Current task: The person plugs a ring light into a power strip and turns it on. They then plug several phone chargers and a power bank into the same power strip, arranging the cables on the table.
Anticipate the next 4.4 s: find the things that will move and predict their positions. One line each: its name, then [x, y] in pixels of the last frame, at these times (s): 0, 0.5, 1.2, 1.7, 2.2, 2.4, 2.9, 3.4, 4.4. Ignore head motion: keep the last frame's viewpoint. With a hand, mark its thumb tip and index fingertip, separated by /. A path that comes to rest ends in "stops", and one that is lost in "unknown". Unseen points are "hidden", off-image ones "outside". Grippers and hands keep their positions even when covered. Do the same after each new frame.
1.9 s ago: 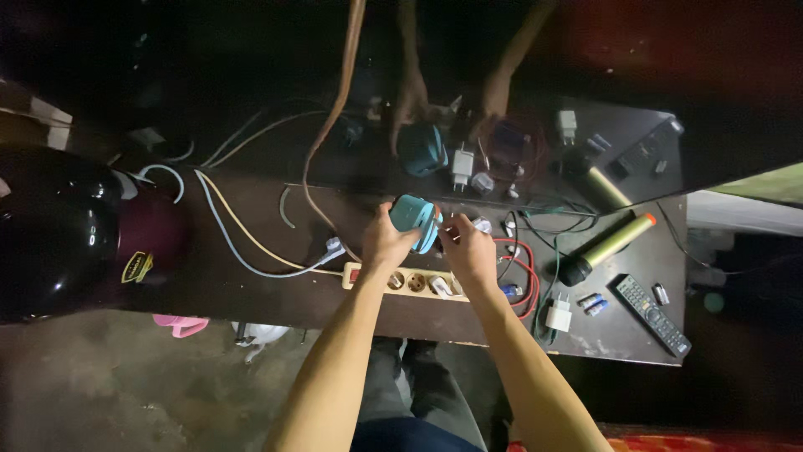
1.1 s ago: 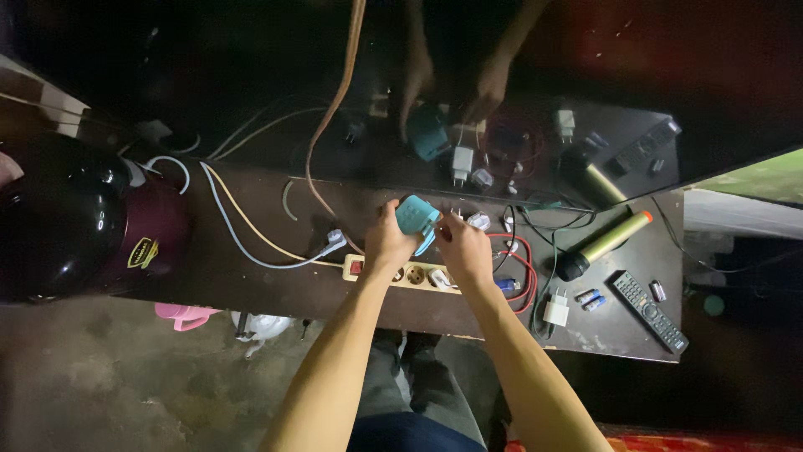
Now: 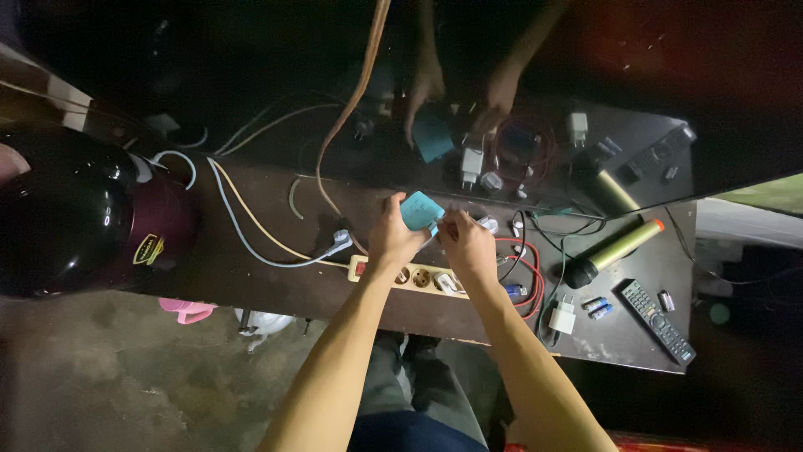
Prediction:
teal portable speaker: [422, 213] [423, 214] [432, 228] [438, 234] [441, 230] [440, 231] [439, 233] stops
left hand: [429, 229]/[401, 195] [427, 231]/[406, 194] [427, 231]/[407, 195] [429, 224]/[414, 198] [438, 222]/[416, 202] [438, 220]/[418, 199] [437, 223]/[415, 201] stops
right hand: [440, 227]/[449, 222] [441, 228]/[448, 223] [464, 220]/[457, 210] [459, 223]/[455, 211] [469, 221]/[466, 214] [468, 222]/[468, 215] [467, 224]/[459, 221] [463, 224]/[453, 222] [461, 224]/[451, 224]

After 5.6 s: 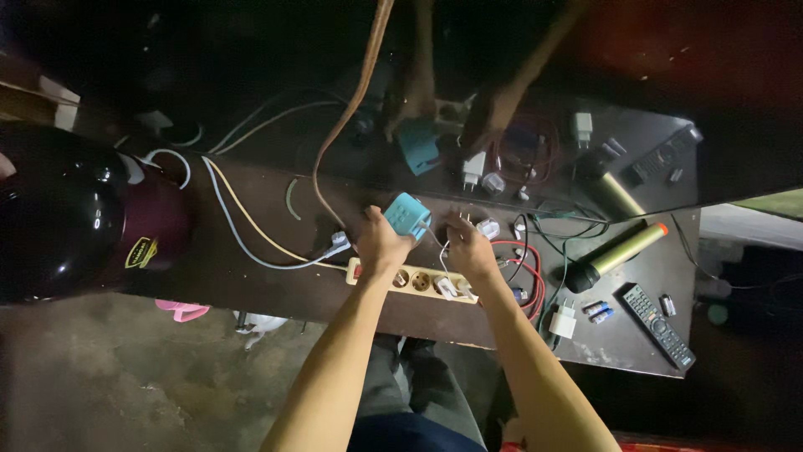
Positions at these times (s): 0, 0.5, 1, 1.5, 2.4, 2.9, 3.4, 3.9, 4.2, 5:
teal portable speaker: [408, 216] [396, 213] [396, 216] [398, 211] [387, 220] stops
left hand: [416, 234]/[378, 211] [406, 231]/[368, 211] [412, 228]/[371, 216] [403, 238]/[374, 197] [446, 256]/[444, 229] [513, 307]/[522, 294] [521, 310]/[513, 275] [496, 254]/[490, 225] [495, 252]/[480, 220] [496, 238]/[479, 224]
right hand: [453, 230]/[446, 219] [431, 237]/[423, 223] [425, 238]/[418, 222] [425, 228]/[423, 204] [514, 258]/[514, 243] [551, 288]/[557, 277] [550, 281]/[555, 268] [514, 259]/[516, 246] [508, 253]/[509, 243] [517, 254]/[524, 252]

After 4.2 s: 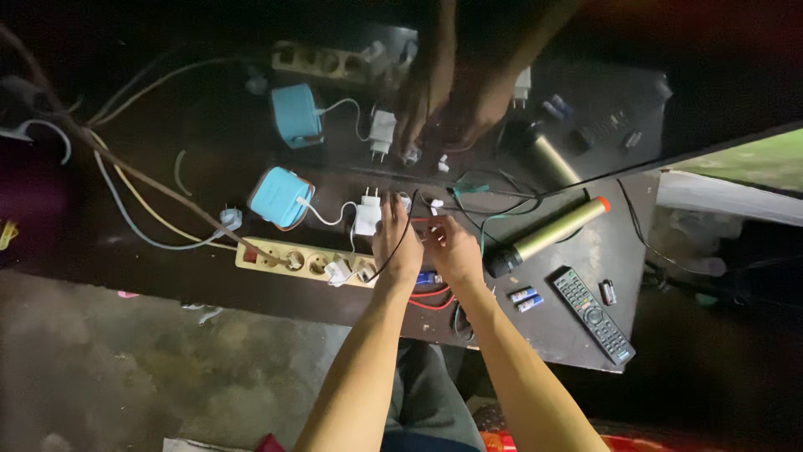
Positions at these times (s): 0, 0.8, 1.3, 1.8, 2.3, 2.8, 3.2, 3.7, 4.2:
translucent earbud charging case: [404, 201] [409, 204] [414, 211] [421, 221] [436, 242] [438, 250] [440, 263] [439, 264] [429, 238]
white wireless earbud: [436, 236] [436, 236] [439, 233] [453, 221] [481, 246] [469, 267] [455, 278] [450, 277] hidden
left hand: [415, 233]/[395, 195] [418, 215]/[397, 200] [418, 221]/[405, 206] [430, 228]/[415, 218] [439, 246]/[433, 233] [439, 254]/[438, 241] [440, 265]/[442, 251] [440, 265]/[445, 253] [426, 242]/[420, 230]
right hand: [428, 233]/[431, 221] [444, 233]/[455, 230] [439, 230]/[451, 233] [452, 222]/[463, 225] [478, 243]/[486, 247] [470, 268]/[476, 251] [459, 275]/[468, 262] [460, 277]/[463, 261] [454, 238]/[460, 228]

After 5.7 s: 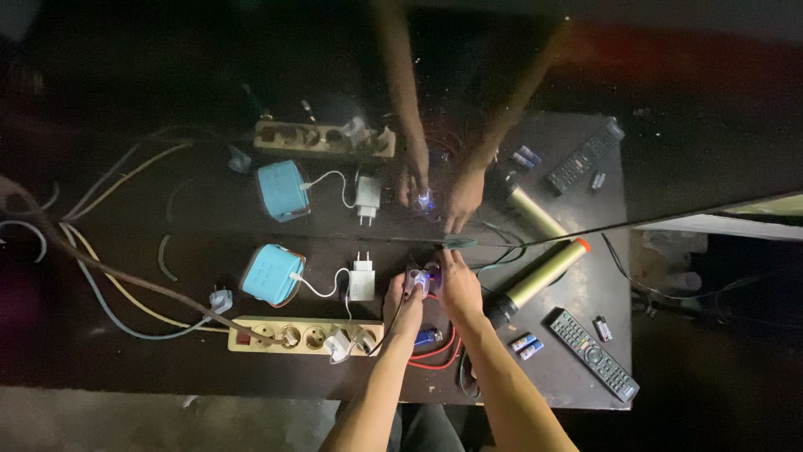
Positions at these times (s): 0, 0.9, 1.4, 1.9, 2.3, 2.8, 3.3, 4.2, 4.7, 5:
translucent earbud charging case: [418, 281] [427, 300] [431, 317] [433, 324] [442, 332] [434, 334] [423, 339] [408, 345] [404, 318] [404, 310]
white wireless earbud: hidden [443, 296] [445, 316] hidden hidden hidden hidden hidden hidden hidden
left hand: [419, 283]/[412, 276] [429, 304]/[421, 290] [435, 328]/[427, 306] [440, 331]/[432, 311] [435, 325]/[437, 317] [426, 332]/[425, 325] [420, 341]/[417, 328] [405, 348]/[407, 339] [400, 318]/[394, 309] [401, 311]/[396, 302]
right hand: [437, 275]/[439, 254] [446, 304]/[450, 290] [446, 326]/[451, 313] [451, 333]/[454, 317] [446, 319]/[447, 314] [442, 327]/[439, 318] [445, 335]/[440, 321] [429, 330]/[427, 320] [428, 309]/[429, 298] [422, 301]/[421, 286]

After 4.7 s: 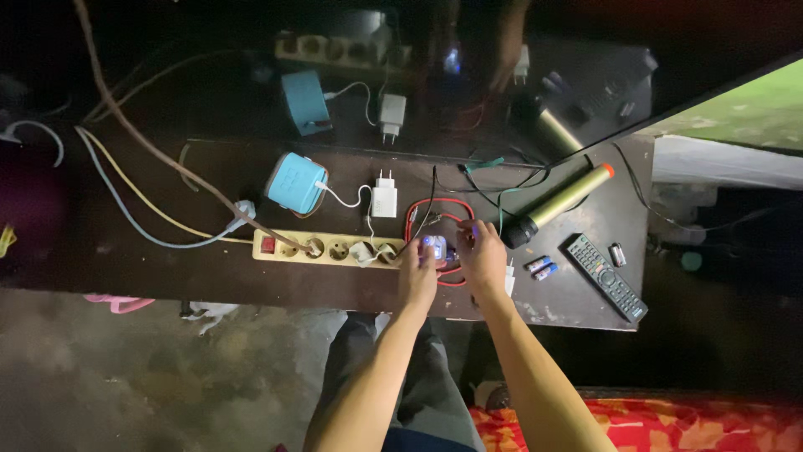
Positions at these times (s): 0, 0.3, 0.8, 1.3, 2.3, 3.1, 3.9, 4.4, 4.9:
translucent earbud charging case: [434, 247] [435, 240] [445, 245] [460, 247] [457, 313] [475, 307] [466, 296] [475, 297] [469, 320]
red USB cable: [440, 236] [440, 236] [449, 242] [447, 236] [455, 260] [457, 242] [466, 241] [481, 248] [499, 272]
left hand: [430, 247]/[424, 239] [431, 239]/[426, 233] [439, 239]/[439, 237] [447, 239]/[458, 234] [486, 290]/[489, 278] [499, 276]/[508, 281] [471, 257]/[474, 272] [491, 261]/[496, 273] [500, 294]/[501, 303]
right hand: [461, 234]/[463, 224] [455, 226]/[455, 212] [464, 229]/[469, 213] [486, 221]/[495, 210] [486, 240]/[487, 241] [468, 278]/[466, 295] [517, 256]/[508, 267] [511, 281]/[505, 288] [512, 253]/[494, 241]

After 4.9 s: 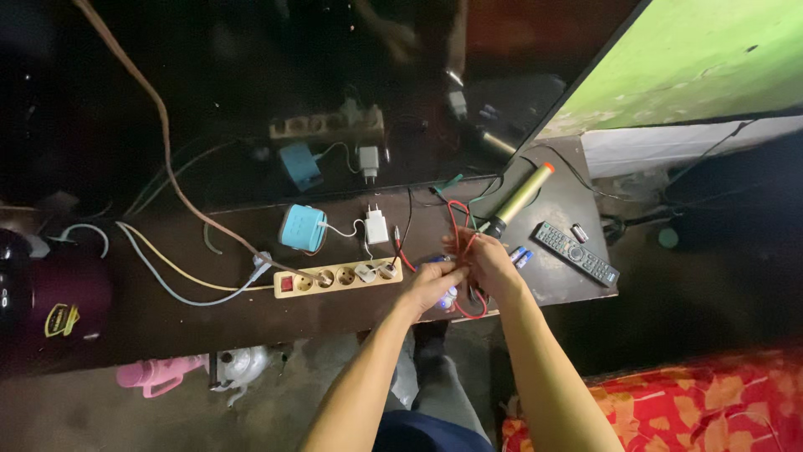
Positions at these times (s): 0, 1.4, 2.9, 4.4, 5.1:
translucent earbud charging case: [447, 296] [441, 277] [436, 267] [434, 289] [431, 285]
red USB cable: [462, 254] [457, 249] [455, 260] [454, 287] [453, 286]
left hand: [465, 270]/[469, 278] [443, 240]/[454, 250] [448, 234]/[455, 241] [454, 258]/[452, 270] [443, 251]/[445, 267]
right hand: [468, 237]/[455, 232] [479, 225]/[480, 239] [465, 248]/[465, 267] [438, 218]/[441, 232] [443, 210]/[434, 219]

